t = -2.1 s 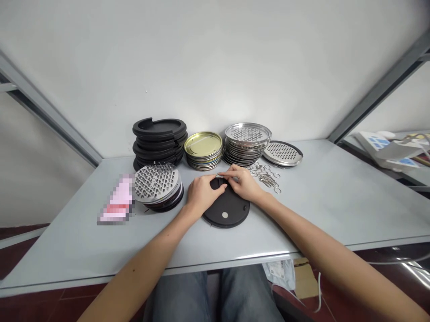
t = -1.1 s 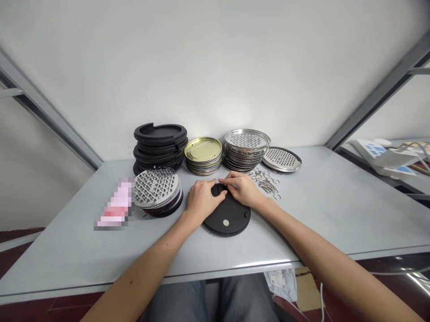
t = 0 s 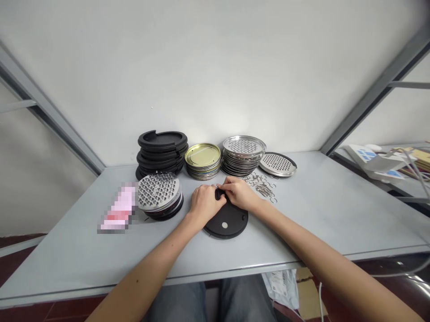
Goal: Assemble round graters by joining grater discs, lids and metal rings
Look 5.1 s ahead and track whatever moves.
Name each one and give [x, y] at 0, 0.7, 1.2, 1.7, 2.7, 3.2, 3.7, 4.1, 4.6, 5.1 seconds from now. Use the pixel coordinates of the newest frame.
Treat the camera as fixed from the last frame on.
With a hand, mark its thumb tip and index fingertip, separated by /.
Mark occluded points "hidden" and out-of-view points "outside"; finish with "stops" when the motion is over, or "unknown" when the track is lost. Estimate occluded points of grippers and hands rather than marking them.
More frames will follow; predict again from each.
left hand: [221, 195]/[216, 194] [221, 194]/[215, 196] [221, 195]/[219, 195] [221, 196]/[218, 196] [222, 197]/[218, 196] [222, 197]/[219, 196] [222, 197]/[219, 196] [223, 197]/[221, 195] [210, 180]/[216, 178] [231, 242]/[219, 187]
right hand: [222, 189]/[217, 191] [221, 189]/[216, 190] [225, 190]/[215, 189] [227, 191]/[215, 188] [225, 192]/[218, 192] [228, 193]/[220, 195] [230, 193]/[221, 194] [231, 189]/[221, 184] [227, 191]/[222, 178] [225, 194]/[222, 188]

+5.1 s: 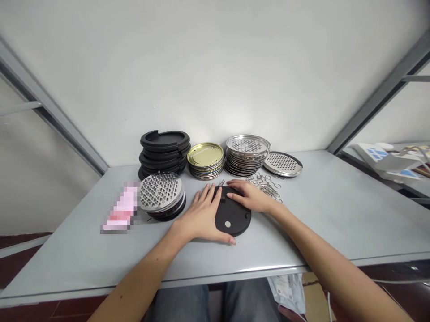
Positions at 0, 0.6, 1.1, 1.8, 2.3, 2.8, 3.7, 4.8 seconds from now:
black round grater with rubber cover: [227, 211] [238, 191] [346, 138] [290, 161] [287, 160] stops
small metal ring hook: [222, 183] [236, 157] [404, 128] hidden hidden hidden hidden hidden
left hand: [235, 244]/[222, 187] [237, 224]/[223, 172] [233, 217]/[230, 199] [229, 218]/[229, 201] [229, 218]/[229, 201] [230, 218]/[230, 202] [215, 198]/[213, 190] [216, 204]/[213, 192]
right hand: [229, 194]/[225, 188] [252, 176]/[242, 163] [349, 147]/[374, 131] [289, 168]/[277, 159] [281, 172]/[271, 162] [281, 168]/[283, 160] [223, 192]/[217, 188] [224, 193]/[217, 187]

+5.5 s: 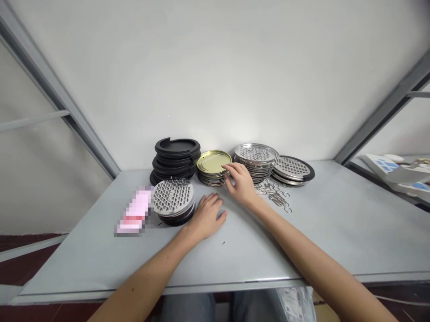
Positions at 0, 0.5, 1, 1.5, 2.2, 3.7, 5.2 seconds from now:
gold metal lid: [214, 162] [215, 162] [214, 160] [223, 171] [234, 198] [233, 206] [241, 211]
left hand: [225, 213]/[225, 203] [226, 213]/[226, 204] [226, 213]/[226, 205] [226, 213]/[223, 196] [218, 199]/[222, 188] [231, 226]/[227, 203] [191, 200]/[171, 174]
right hand: [226, 177]/[220, 167] [214, 174]/[212, 174] [219, 163]/[216, 165] [247, 169]/[243, 169] [254, 203]/[251, 204] [247, 200]/[242, 197] [250, 198]/[245, 198]

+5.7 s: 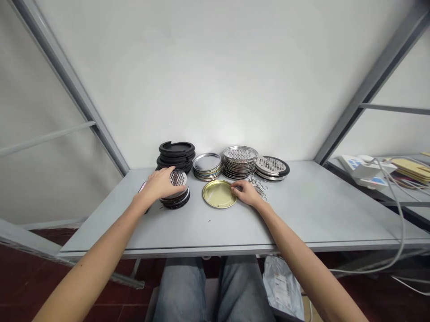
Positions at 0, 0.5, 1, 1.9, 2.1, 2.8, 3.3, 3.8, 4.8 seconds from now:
perforated steel grater disc: [173, 182] [217, 189] [219, 192] [230, 177] [229, 177] [233, 175] [234, 174] [237, 173] [229, 194]
left hand: [185, 186]/[176, 167] [223, 206]/[224, 176] [223, 206]/[222, 176] [217, 209]/[214, 180] [215, 208]/[214, 183] [217, 206]/[214, 182] [217, 204]/[216, 193] [214, 200]/[214, 195] [216, 203]/[214, 195]
right hand: [233, 189]/[230, 189] [232, 189]/[230, 181] [229, 185]/[227, 189] [243, 174]/[241, 176] [241, 173]/[241, 175] [247, 170]/[245, 171] [247, 171]/[245, 171] [251, 169]/[249, 169] [239, 183]/[237, 183]

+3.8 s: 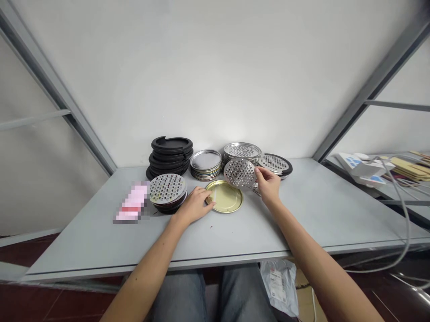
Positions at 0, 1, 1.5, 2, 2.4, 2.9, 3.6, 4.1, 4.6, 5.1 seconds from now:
perforated steel grater disc: [240, 173] [230, 195] [225, 195] stops
right hand: [256, 169]/[253, 169] [242, 184]/[238, 183] [241, 188]/[236, 187] [238, 189]/[233, 191] [236, 188]/[231, 187] [236, 189]/[230, 187] [237, 197]/[230, 189] [230, 195]/[225, 185] [245, 186]/[236, 183] [241, 189]/[234, 186]

